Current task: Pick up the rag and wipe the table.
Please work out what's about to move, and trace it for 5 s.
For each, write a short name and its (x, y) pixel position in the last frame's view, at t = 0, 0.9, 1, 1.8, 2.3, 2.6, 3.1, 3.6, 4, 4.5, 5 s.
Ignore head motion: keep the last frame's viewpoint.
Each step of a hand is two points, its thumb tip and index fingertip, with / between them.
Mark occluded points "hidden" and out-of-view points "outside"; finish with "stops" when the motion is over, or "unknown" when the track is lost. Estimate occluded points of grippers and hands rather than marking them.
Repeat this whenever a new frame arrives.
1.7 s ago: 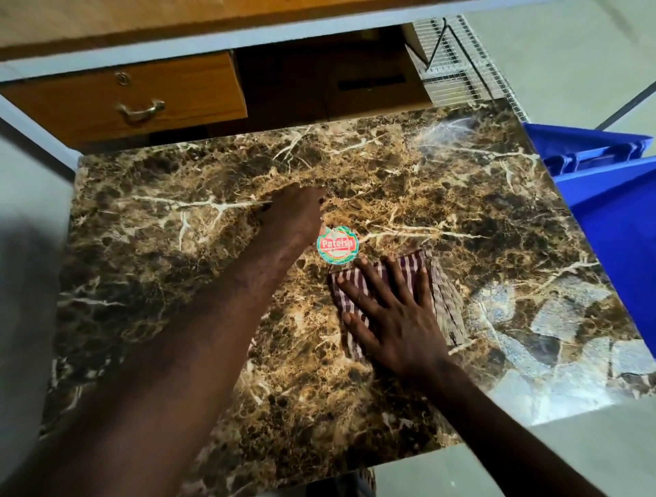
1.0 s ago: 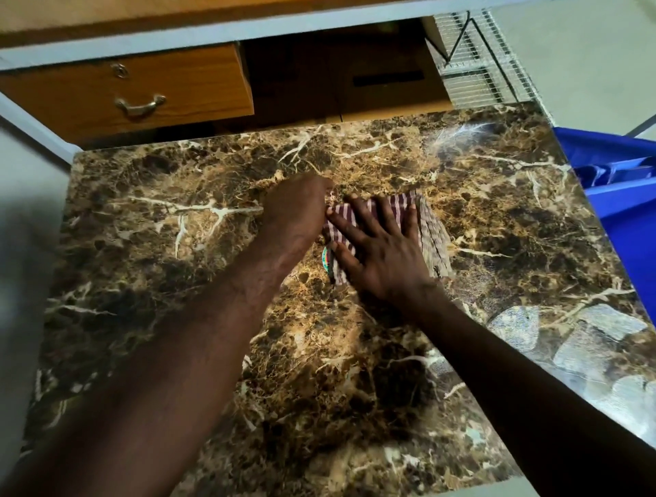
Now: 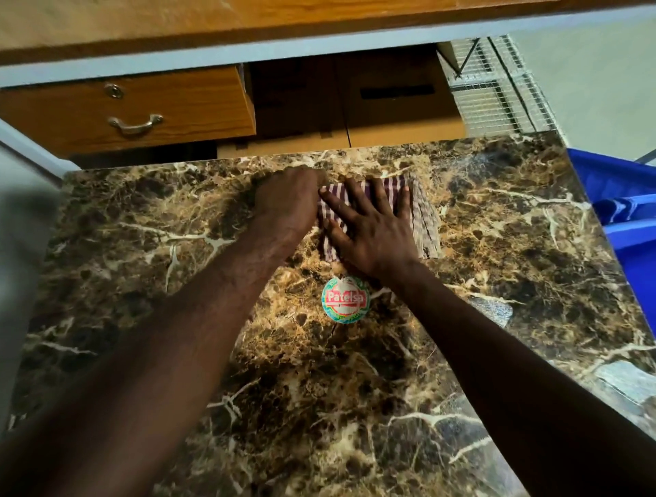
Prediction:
maroon and white striped rag: (379, 217) (367, 195) (363, 179) (421, 158) (358, 167) (379, 163) (462, 157) (440, 173) (462, 229) (454, 208) (481, 282)
left hand: (311, 185)/(326, 166) (290, 174)/(294, 155) (296, 171)/(298, 154) (286, 175)/(292, 143) (302, 187)/(304, 148) (297, 180)/(295, 150) (353, 171)/(368, 134) (366, 176)/(373, 137) (377, 194)/(380, 152) (382, 205)/(384, 167) (388, 231)/(392, 191)
right hand: (327, 219)/(330, 184) (323, 189)/(325, 159) (316, 170)/(320, 143) (379, 142)/(388, 146) (311, 162)/(320, 144) (341, 150)/(348, 147) (418, 142)/(422, 129) (395, 173)/(395, 142) (416, 230)/(414, 195) (406, 207)/(405, 173) (431, 284)/(428, 243)

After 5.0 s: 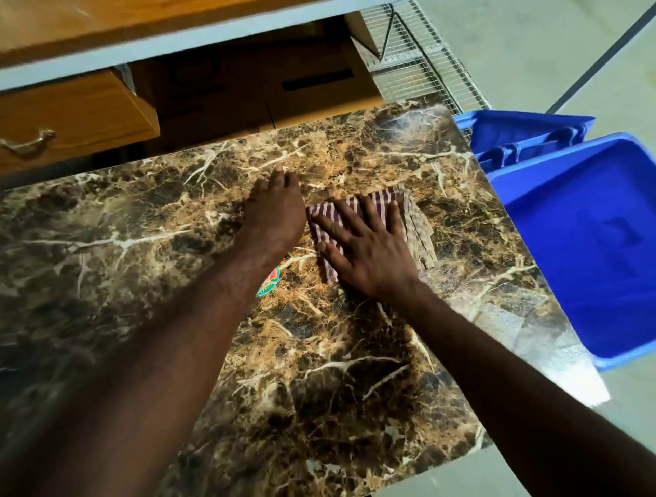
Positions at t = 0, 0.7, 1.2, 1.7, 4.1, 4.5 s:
maroon and white striped rag: (372, 234) (361, 205) (407, 295) (409, 297) (430, 431) (495, 403)
left hand: (291, 205)/(289, 167) (294, 202)/(292, 191) (326, 270)/(320, 220) (326, 280)/(329, 234) (403, 329)/(411, 284) (435, 342)/(419, 298)
right hand: (326, 243)/(322, 208) (311, 212)/(307, 179) (357, 310)/(351, 268) (353, 315)/(347, 273) (411, 431)/(449, 410) (494, 408)/(529, 393)

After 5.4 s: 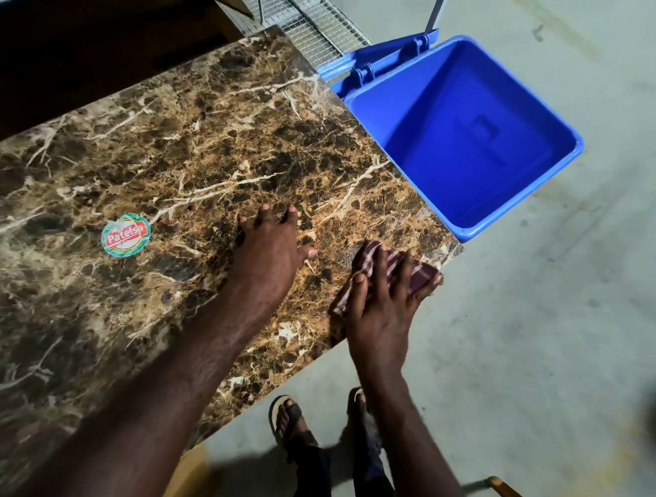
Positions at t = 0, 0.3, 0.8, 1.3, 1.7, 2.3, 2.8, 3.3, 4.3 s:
maroon and white striped rag: (387, 279) (403, 277) (366, 253) (346, 236) (349, 244) (301, 181) (296, 179) (264, 131) (227, 89)
left hand: (312, 252)/(291, 206) (312, 253)/(289, 205) (277, 243)/(289, 196) (254, 232)/(257, 186) (230, 217)/(228, 171) (210, 172)/(209, 161) (205, 158)/(210, 147) (180, 132)/(184, 108) (144, 98)/(150, 65)
right hand: (364, 277)/(387, 253) (362, 281)/(360, 246) (319, 272)/(297, 243) (299, 258)/(278, 230) (305, 263)/(283, 235) (256, 196)/(237, 169) (257, 194)/(237, 168) (218, 143)/(201, 120) (180, 100)/(167, 81)

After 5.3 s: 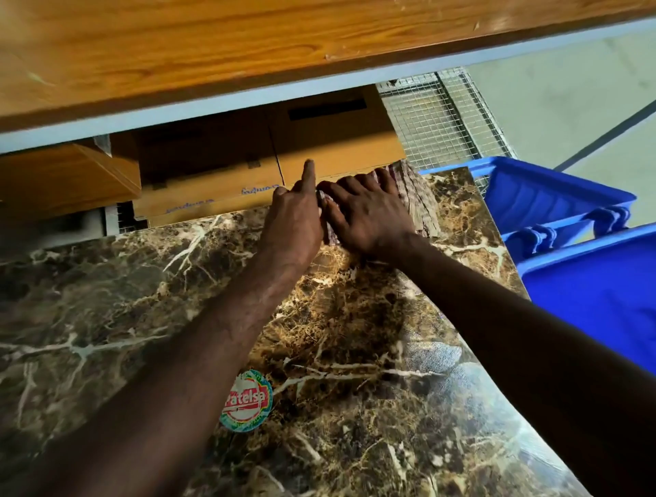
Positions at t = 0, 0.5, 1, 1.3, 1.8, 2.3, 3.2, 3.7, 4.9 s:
maroon and white striped rag: (381, 205) (415, 198) (458, 192) (463, 195) (463, 196) (473, 206) (488, 242) (521, 334) outside
left hand: (310, 210)/(306, 155) (301, 224)/(309, 180) (380, 218)/(379, 175) (371, 226)/(377, 176) (375, 225)/(377, 176) (376, 227)/(380, 177) (430, 259)/(434, 214) (441, 298)/(462, 249) (490, 427)/(513, 369)
right hand: (326, 201)/(327, 185) (362, 187)/(371, 187) (419, 168)/(427, 177) (427, 168)/(433, 173) (435, 178)/(441, 174) (451, 193)/(463, 164) (443, 226)/(452, 193) (486, 326)/(490, 285) (557, 479)/(567, 430)

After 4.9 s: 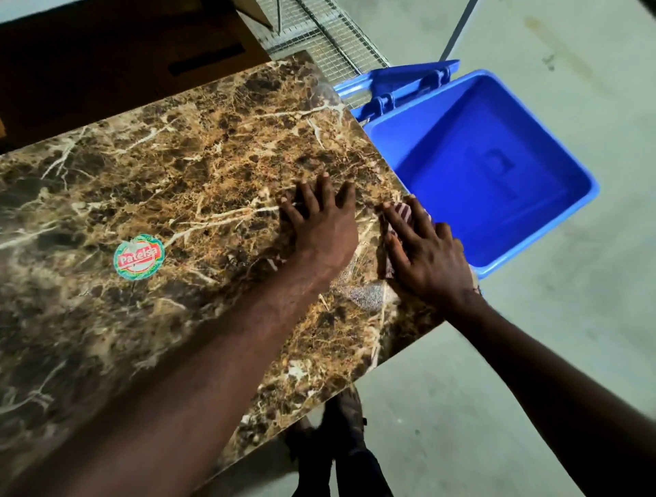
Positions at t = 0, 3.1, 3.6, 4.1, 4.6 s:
maroon and white striped rag: (415, 244) hidden hidden outside outside
left hand: (347, 227)/(350, 176) outside/(138, 495) outside outside outside

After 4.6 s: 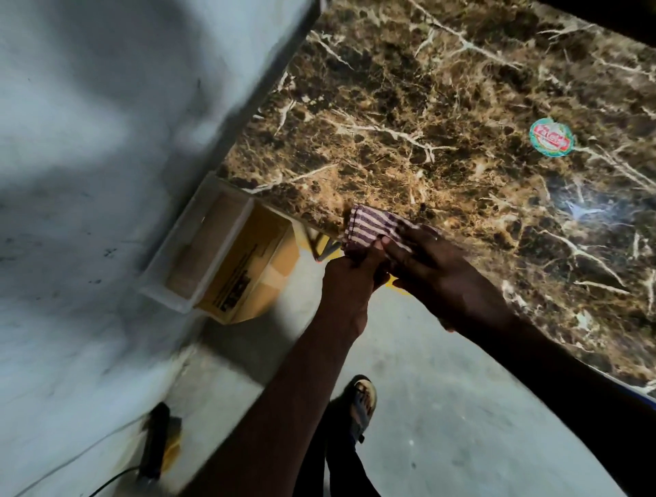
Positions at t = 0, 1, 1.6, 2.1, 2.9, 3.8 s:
maroon and white striped rag: (383, 236) (304, 188) (249, 165) (251, 171) (278, 118) (293, 82)
left hand: (383, 248)/(389, 255) (281, 193)/(294, 191) (230, 168)/(253, 167) (224, 129)/(241, 152) (294, 78)/(284, 110) (316, 48)/(307, 84)
right hand: (397, 281)/(377, 252) (319, 223)/(295, 186) (256, 205)/(237, 166) (298, 161)/(295, 137) (342, 171)/(337, 138) (345, 178)/(341, 145)

